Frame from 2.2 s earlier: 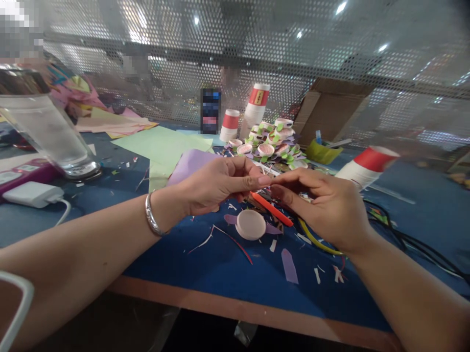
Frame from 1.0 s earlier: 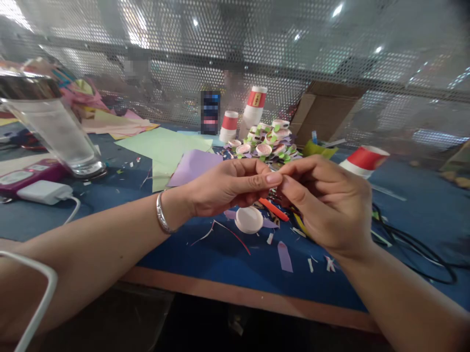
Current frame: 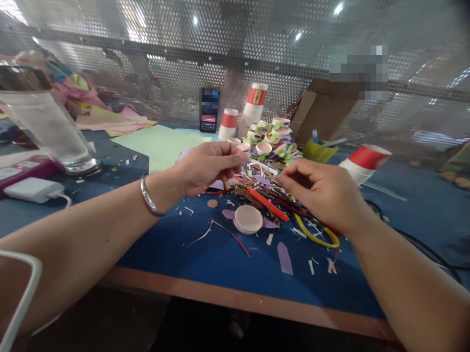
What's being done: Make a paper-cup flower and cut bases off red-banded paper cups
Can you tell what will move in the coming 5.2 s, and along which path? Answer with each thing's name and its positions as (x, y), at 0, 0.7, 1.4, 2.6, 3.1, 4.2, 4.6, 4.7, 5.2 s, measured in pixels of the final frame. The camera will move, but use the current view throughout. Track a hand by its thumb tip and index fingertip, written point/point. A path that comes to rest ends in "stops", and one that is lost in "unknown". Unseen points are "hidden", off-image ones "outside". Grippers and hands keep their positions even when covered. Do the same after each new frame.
orange marker pen: (269, 205) (270, 184) (281, 186) (283, 186) (282, 187) (284, 188) (284, 190) stops
small brown disc: (212, 203) (212, 203) (213, 204) (252, 216) stops
left hand: (249, 157)/(242, 165) (242, 164)/(233, 165) (216, 203)/(223, 202) (255, 215)/(257, 214) (248, 215)/(255, 219) (256, 225)/(252, 230) (255, 226)/(246, 232) (252, 225)/(241, 233) (246, 225)/(233, 234)
right hand: (277, 180)/(283, 188) (272, 191)/(264, 183) (271, 187)/(267, 182) (272, 189)/(266, 184) (273, 188)/(268, 184) (273, 190)/(270, 188) (272, 192)/(272, 192) (270, 195)/(271, 195) (271, 197)/(267, 194)

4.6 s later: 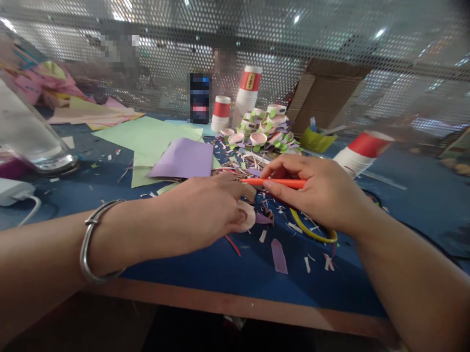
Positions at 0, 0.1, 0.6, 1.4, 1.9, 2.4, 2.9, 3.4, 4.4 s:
orange marker pen: (276, 183) (277, 186) (276, 187) (268, 189) (267, 189) (273, 191) (275, 194) (275, 190) (265, 191)
left hand: (245, 224)/(236, 230) (241, 222)/(231, 231) (236, 222)/(223, 232) (226, 223)/(215, 233) (232, 226)/(219, 234) (236, 221)/(216, 234) (227, 223)/(215, 234) (223, 225)/(213, 234) (227, 227)/(216, 232)
right hand: (263, 186)/(263, 185) (262, 189)/(263, 189) (262, 192)/(258, 189) (251, 190)/(257, 198) (252, 191)/(257, 202) (257, 193)/(262, 204) (259, 193)/(266, 206) (257, 190)/(265, 204) (247, 191)/(252, 204)

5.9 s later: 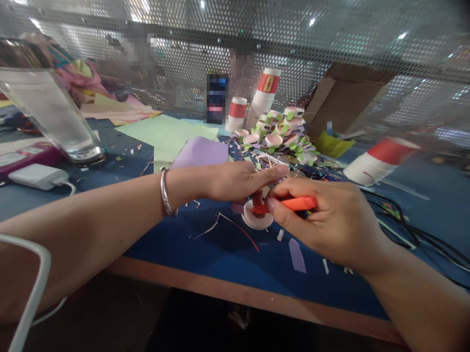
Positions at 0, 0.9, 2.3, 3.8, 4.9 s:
orange marker pen: (286, 205) (292, 204) (304, 197) (290, 196) (292, 194)
left hand: (299, 175)/(251, 205) (293, 184)/(263, 217) (264, 214)/(262, 211) (255, 233)/(262, 209) (252, 230)/(260, 208)
right hand: (272, 202)/(281, 218) (278, 201)/(289, 221) (287, 194)/(296, 212) (274, 192)/(278, 206) (279, 190)/(285, 206)

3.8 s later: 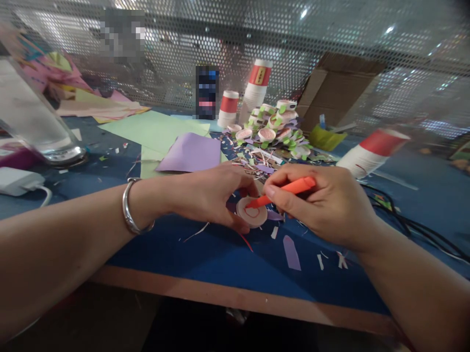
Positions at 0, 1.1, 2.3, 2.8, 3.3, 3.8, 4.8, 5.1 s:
right hand: (265, 189)/(271, 204) (271, 187)/(277, 203) (273, 190)/(288, 211) (270, 190)/(276, 205) (266, 193)/(273, 207) (270, 186)/(274, 200) (268, 194)/(273, 211) (270, 189)/(277, 206)

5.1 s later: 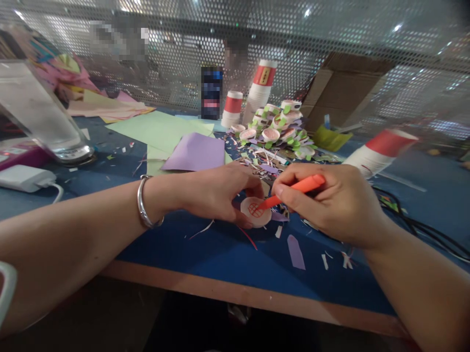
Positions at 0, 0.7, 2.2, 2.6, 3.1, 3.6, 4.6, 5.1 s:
right hand: (276, 188)/(282, 205) (279, 187)/(285, 203) (281, 190)/(290, 208) (281, 192)/(298, 212) (279, 190)/(286, 208) (275, 192)/(282, 211) (268, 189)/(272, 206) (270, 182)/(274, 199)

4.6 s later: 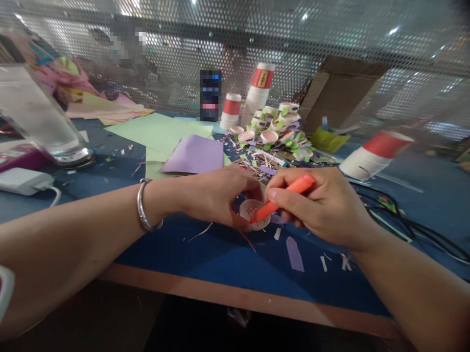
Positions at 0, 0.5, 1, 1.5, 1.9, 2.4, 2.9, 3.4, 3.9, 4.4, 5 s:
orange marker pen: (283, 198) (282, 192) (278, 192) (282, 192) (278, 189) (287, 190) (285, 191) (289, 195) (291, 194) (292, 197) (291, 198)
right hand: (266, 192)/(271, 208) (269, 184)/(272, 201) (262, 185)/(265, 201) (268, 183)/(272, 200) (263, 184)/(265, 197) (275, 186)/(276, 200) (274, 186)/(276, 200) (277, 189)/(283, 206) (279, 189)/(285, 204) (280, 193)/(289, 210) (281, 192)/(290, 210)

